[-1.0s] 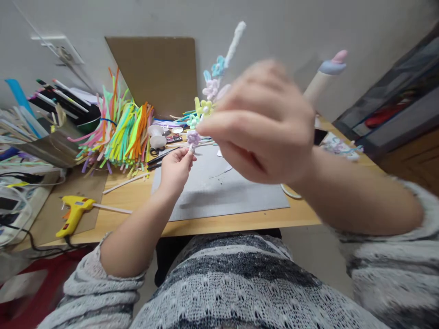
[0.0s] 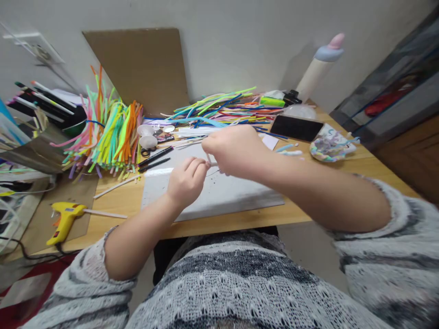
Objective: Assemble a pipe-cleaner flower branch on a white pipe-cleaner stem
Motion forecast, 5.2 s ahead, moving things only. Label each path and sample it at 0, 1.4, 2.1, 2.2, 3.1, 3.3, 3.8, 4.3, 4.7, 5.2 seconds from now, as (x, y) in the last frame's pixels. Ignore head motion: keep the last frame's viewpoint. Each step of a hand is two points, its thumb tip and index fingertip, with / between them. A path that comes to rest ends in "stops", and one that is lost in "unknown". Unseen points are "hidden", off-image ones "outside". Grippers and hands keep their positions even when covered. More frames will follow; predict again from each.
pastel pipe-cleaner flower branch on white stem: hidden (223, 132) (234, 127) (232, 128) (215, 140) (216, 141) (216, 142) (217, 140) (214, 142) (211, 142)
small white pipe-cleaner leaf: hidden hidden (217, 170) (219, 172) (209, 156) stops
left hand: (206, 169)/(208, 174) (226, 159)/(222, 160) (218, 170)/(215, 171) (219, 174)/(218, 175) (217, 164)/(213, 167) (217, 164)/(214, 167) (217, 163)/(213, 166) stops
right hand: (213, 150)/(212, 156) (221, 156)/(223, 159) (231, 148)/(233, 150) (230, 149)/(232, 151) (216, 162)/(219, 165) (216, 163)/(218, 166) (215, 162)/(217, 166) (215, 164)/(216, 166) (213, 168)/(214, 165) (213, 167)/(215, 166)

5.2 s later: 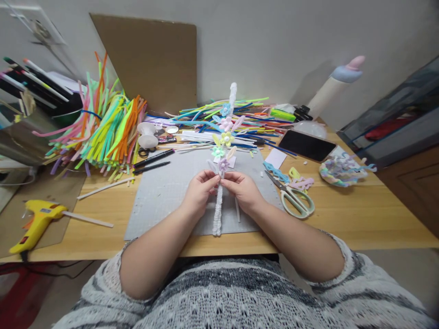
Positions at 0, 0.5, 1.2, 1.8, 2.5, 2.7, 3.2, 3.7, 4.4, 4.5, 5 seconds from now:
pastel pipe-cleaner flower branch on white stem: (220, 152) (210, 160) (204, 168) (206, 167) (217, 156) (214, 157) (209, 159) (209, 159) (209, 159) (214, 156) (218, 155)
small white pipe-cleaner leaf: (212, 167) (209, 177) (206, 187) (204, 184) (211, 171) (210, 171) hidden hidden hidden (208, 172) (211, 168)
left hand: (222, 176)/(216, 177) (195, 161)/(197, 158) (207, 170)/(210, 168) (207, 169)/(207, 166) (214, 173)/(206, 167) (213, 172)/(209, 169) (213, 172)/(212, 173) (214, 172)/(213, 172) (215, 173)/(213, 171) (213, 172)/(208, 167) (221, 175)/(218, 178)
right hand: (220, 181)/(221, 179) (220, 191)/(216, 189) (224, 197)/(218, 198) (217, 196)/(214, 193) (220, 182)/(222, 181) (219, 185)/(221, 184) (216, 188)/(218, 186) (216, 188)/(218, 185) (216, 188)/(218, 185) (218, 184)/(220, 182) (220, 183)/(220, 181)

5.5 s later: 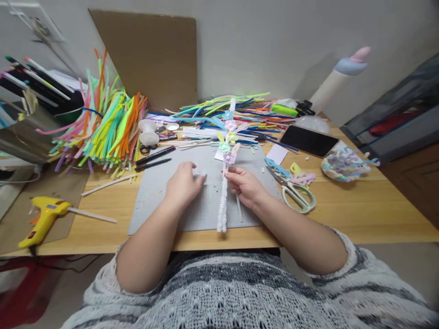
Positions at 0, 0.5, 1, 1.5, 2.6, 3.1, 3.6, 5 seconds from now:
pastel pipe-cleaner flower branch on white stem: (226, 148) (226, 148) (225, 150) (222, 153) (222, 154) (211, 157) stops
small white pipe-cleaner leaf: (202, 175) (218, 179) (222, 173) (221, 172) (221, 169) hidden hidden hidden
left hand: (202, 175)/(197, 171) (218, 181)/(218, 184) (219, 183)/(217, 188) (218, 187)/(217, 188) (221, 188)/(219, 189) (218, 172)/(214, 173) stops
right hand: (224, 173)/(227, 173) (222, 173)/(225, 174) (222, 174)/(224, 176) (220, 176)/(222, 179) (220, 176)/(224, 181) (215, 182)/(216, 183) (216, 181)/(218, 183) (214, 183)/(213, 185)

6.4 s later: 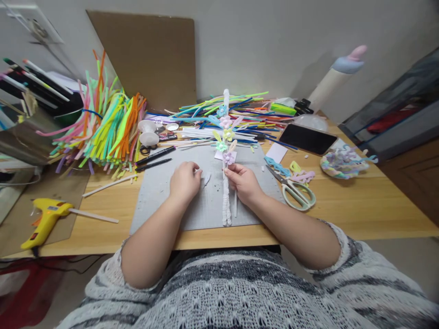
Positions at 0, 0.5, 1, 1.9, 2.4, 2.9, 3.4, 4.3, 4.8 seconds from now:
pastel pipe-cleaner flower branch on white stem: (224, 146) (224, 146) (216, 151) stops
small white pipe-cleaner leaf: (206, 178) (209, 174) (206, 164) (209, 166) (212, 167) (210, 166) (208, 163) (209, 169) (211, 167)
left hand: (201, 171)/(200, 170) (212, 175)/(207, 177) (216, 168)/(211, 170) (218, 174)/(209, 173) (218, 169)/(214, 171) (219, 176)/(216, 175) stops
right hand: (224, 170)/(228, 172) (224, 170)/(228, 172) (219, 176)/(222, 178) (217, 179)/(218, 178) stops

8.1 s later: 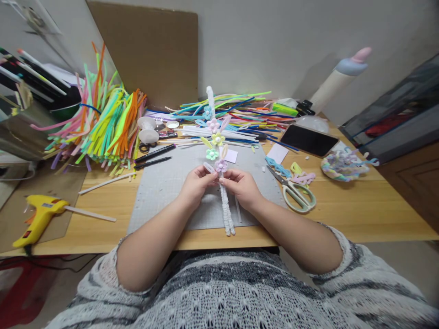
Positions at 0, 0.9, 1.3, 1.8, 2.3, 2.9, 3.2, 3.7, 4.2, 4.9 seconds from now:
pastel pipe-cleaner flower branch on white stem: (215, 153) (216, 153) (218, 150) (225, 144) (225, 145) (228, 144) (228, 145) (228, 147) (228, 147) (217, 140)
small white pipe-cleaner leaf: (209, 167) (211, 167) (212, 165) (219, 160) (219, 159) (220, 159) (221, 159) (222, 158) (222, 158) (209, 153)
left hand: (221, 174)/(218, 172) (211, 173)/(208, 159) (210, 168)/(205, 162) (226, 173)/(222, 175) (227, 177)/(225, 178) (228, 175)/(226, 180) (227, 177)/(225, 180) (227, 176)/(224, 179) (226, 175)/(224, 182) (217, 170)/(214, 176)
right hand: (220, 180)/(220, 179) (219, 180)/(223, 180) (220, 177)/(224, 177) (223, 171)/(226, 173) (221, 173)/(221, 174) (222, 173)/(221, 173) (221, 174)/(221, 173) (221, 172)/(221, 175) (223, 172)/(223, 175) (247, 154)/(242, 152)

